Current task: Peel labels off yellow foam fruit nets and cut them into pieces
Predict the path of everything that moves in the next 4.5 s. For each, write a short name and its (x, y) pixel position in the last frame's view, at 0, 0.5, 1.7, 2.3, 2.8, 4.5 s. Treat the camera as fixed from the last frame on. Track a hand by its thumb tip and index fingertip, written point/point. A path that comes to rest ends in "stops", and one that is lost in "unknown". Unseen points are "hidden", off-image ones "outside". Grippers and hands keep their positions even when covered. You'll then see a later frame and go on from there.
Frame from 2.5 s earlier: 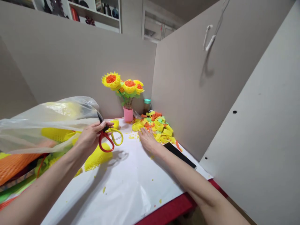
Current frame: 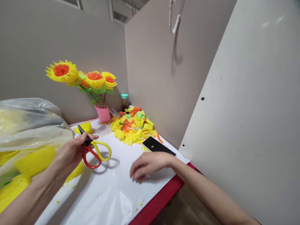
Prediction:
red and yellow handled scissors: (94, 150) (105, 157) (139, 128) (142, 126) (149, 122) (160, 117)
left hand: (88, 132)/(92, 130) (101, 134)/(104, 133) (123, 133)/(121, 128) (131, 144)/(131, 138) (147, 196)/(161, 182) (136, 137)/(145, 126)
right hand: (134, 175)/(133, 173) (106, 164)/(106, 157) (140, 123)/(136, 126) (144, 123)/(141, 126) (152, 118)/(148, 120) (162, 115)/(159, 117)

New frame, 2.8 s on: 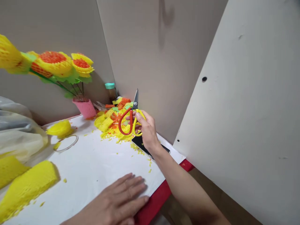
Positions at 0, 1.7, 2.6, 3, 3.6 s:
red and yellow handled scissors: (132, 117) (144, 111) (141, 112) (127, 124) (100, 181)
left hand: (131, 210)/(149, 193) (121, 135)/(130, 122) (107, 147)/(116, 135) outside/(99, 215) outside
right hand: (135, 112)/(132, 115) (147, 107)/(142, 111) (144, 108)/(139, 112) (128, 119)/(125, 123) (87, 183)/(92, 174)

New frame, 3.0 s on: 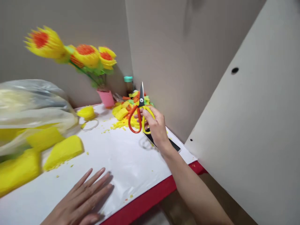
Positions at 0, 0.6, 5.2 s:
red and yellow handled scissors: (141, 114) (89, 185) (80, 181)
left hand: (95, 211)/(110, 186) outside (64, 196)/(79, 186)
right hand: (142, 109)/(139, 113) (103, 158)/(108, 152) unknown

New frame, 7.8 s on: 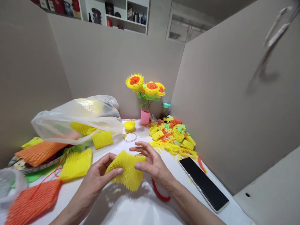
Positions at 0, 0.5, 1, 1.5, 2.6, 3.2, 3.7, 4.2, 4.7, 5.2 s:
yellow foam fruit net: (127, 170) (122, 185) (118, 181) (120, 186) (124, 183) (128, 169) (128, 167) (127, 168) (131, 155) (129, 150)
right hand: (133, 166)/(135, 146) (129, 177)/(125, 168) (124, 182)/(122, 165) (134, 169)/(130, 165) (140, 154)/(138, 153) (133, 158)/(135, 150) (138, 152)/(139, 147) (135, 156)/(136, 151) (136, 154)/(135, 151) (146, 149)/(145, 149)

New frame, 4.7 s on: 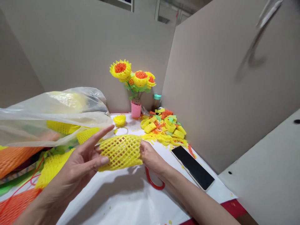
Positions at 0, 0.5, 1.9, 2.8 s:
yellow foam fruit net: (120, 153) (117, 148) (117, 147) (114, 145)
left hand: (114, 153)/(111, 126) (117, 153)/(111, 123) (107, 143)/(104, 142) (104, 137)/(103, 139)
right hand: (126, 151)/(125, 147) (136, 145)/(135, 144) (140, 144)/(132, 140) (141, 143)/(133, 130)

